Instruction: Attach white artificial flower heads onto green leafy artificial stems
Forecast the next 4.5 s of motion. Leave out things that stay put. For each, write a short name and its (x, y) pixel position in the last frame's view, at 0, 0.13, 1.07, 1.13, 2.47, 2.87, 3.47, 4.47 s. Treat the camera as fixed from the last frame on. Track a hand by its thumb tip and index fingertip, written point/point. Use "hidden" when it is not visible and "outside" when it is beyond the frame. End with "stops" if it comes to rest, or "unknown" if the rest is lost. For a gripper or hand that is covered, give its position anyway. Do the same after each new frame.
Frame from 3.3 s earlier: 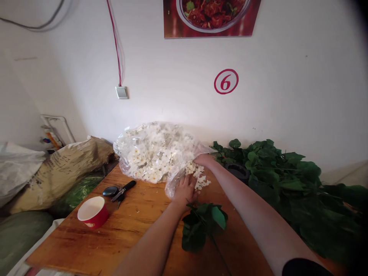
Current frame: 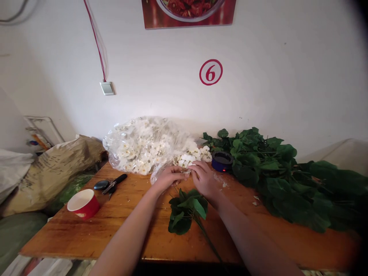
green leafy artificial stem: (187, 210) (187, 210) (187, 210) (187, 210) (185, 208) (183, 196) (179, 198) (181, 196)
white artificial flower head: (186, 166) (187, 168) (191, 174) (191, 174) (200, 164) (204, 158) (226, 151) (224, 153)
left hand: (188, 173)/(187, 177) (188, 176)/(187, 180) (186, 180)/(186, 186) (187, 180)/(184, 186) (182, 182)/(176, 184) (193, 177)/(193, 179) (193, 181)/(190, 183) (192, 174)/(190, 179)
right hand: (195, 171)/(187, 168) (194, 173)/(186, 169) (187, 187)/(185, 161) (186, 187)/(184, 163) (197, 165)/(197, 161) (204, 159)/(205, 156) (223, 152)/(223, 148) (222, 153)/(219, 152)

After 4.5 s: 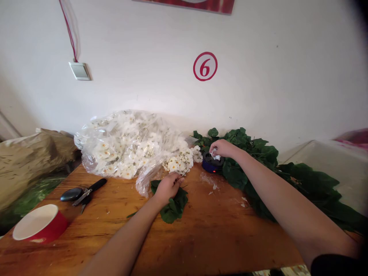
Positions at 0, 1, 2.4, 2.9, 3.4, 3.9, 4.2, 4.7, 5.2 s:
white artificial flower head: (216, 155) (216, 158) (210, 178) (209, 179) (210, 181) (206, 186) (205, 187) (204, 189) (204, 189)
left hand: (183, 179)/(181, 184) (184, 183)/(181, 188) (185, 188)/(184, 190) (186, 189)/(184, 192) (188, 188)/(186, 191) (185, 189)/(182, 191) (184, 190)/(183, 193) stops
right hand: (214, 155)/(211, 153) (213, 157)/(213, 155) (208, 176)/(208, 173) (207, 177)/(207, 174) (204, 188)/(200, 176) (198, 186)/(201, 190) (197, 187)/(200, 191) (197, 188)/(200, 192) (198, 190)/(199, 193)

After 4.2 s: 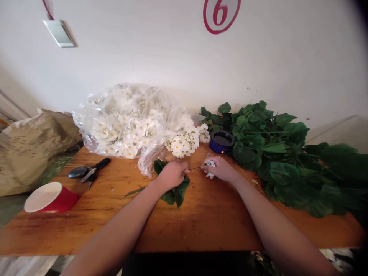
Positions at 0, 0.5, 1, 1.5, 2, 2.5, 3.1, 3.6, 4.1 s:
white artificial flower head: (210, 168) (208, 170) (208, 170) (208, 168) (206, 167) (205, 156) (202, 163) hidden hidden
white artificial flower head: hidden hidden hidden hidden hidden hidden (185, 136) (185, 135) (171, 146)
left hand: (186, 171)/(185, 174) (185, 171)/(184, 174) (185, 172)/(185, 174) (185, 171)/(185, 174) (185, 170)/(184, 173) (186, 170)/(183, 173) (185, 172)/(183, 172) (183, 164)/(180, 169) (181, 158)/(183, 165)
right hand: (201, 168)/(204, 172) (200, 170)/(203, 173) (201, 171)/(203, 173) (200, 168)/(202, 169) (197, 167)/(201, 168) (200, 158)/(198, 149) (188, 140)/(184, 131) (192, 148)/(183, 143) (185, 167)/(173, 163)

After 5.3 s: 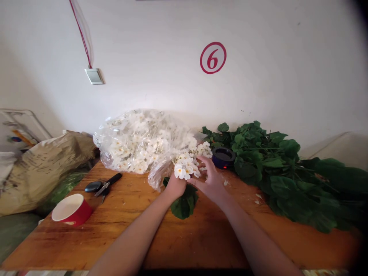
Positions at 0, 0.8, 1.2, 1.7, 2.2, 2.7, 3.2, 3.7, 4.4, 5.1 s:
green leafy artificial stem: (183, 202) (184, 201) (186, 201) (185, 202) (185, 202) (185, 201) (184, 198) (184, 200) (191, 200) (190, 201)
white artificial flower head: (184, 169) (187, 177) (186, 175) (188, 176) (187, 177) (189, 177) (211, 159) (213, 157) (221, 153) (218, 142)
left hand: (190, 172)/(195, 162) (192, 180)/(197, 175) (194, 176)/(196, 170) (196, 183)/(201, 178) (192, 182)/(197, 176) (193, 182)/(196, 182) (185, 175)/(185, 175) (188, 185)/(187, 183) (195, 180)/(198, 177) (193, 183)/(193, 183)
right hand: (191, 179)/(197, 157) (196, 182)/(186, 171) (191, 184)/(189, 167) (189, 189)/(190, 162) (191, 183)/(184, 173) (198, 180)/(193, 182) (213, 160)/(214, 163) (214, 160)/(216, 162) (221, 157)/(223, 158) (218, 143)/(221, 144)

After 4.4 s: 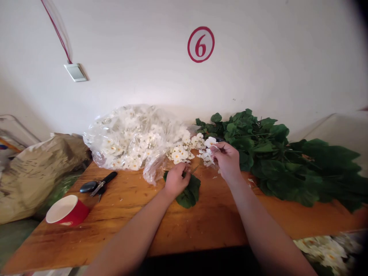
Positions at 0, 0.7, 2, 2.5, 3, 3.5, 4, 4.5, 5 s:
white artificial flower head: (211, 143) (209, 132) (204, 136) (199, 139) (198, 141) (199, 141) (199, 138) stops
left hand: (189, 172)/(191, 169) (187, 175)/(187, 175) stops
right hand: (211, 147)/(213, 148) (209, 134)/(212, 135) (205, 138)/(207, 138) (202, 142)/(202, 142) (202, 145)/(201, 146) (203, 147)/(203, 147) (202, 140)/(203, 140) stops

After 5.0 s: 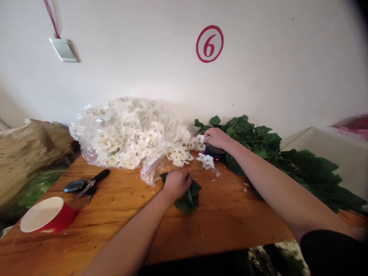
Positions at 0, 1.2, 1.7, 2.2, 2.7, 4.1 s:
white artificial flower head: (206, 161) (206, 161) (206, 161) (207, 162) (208, 162) (212, 167)
white artificial flower head: (202, 140) (202, 137) (204, 139) (215, 135) (216, 150) (207, 159)
right hand: (204, 141)/(205, 141) (204, 138)/(205, 138) (206, 141)/(207, 141) (216, 137)/(217, 137) (220, 149)/(224, 152) (210, 160)/(212, 162)

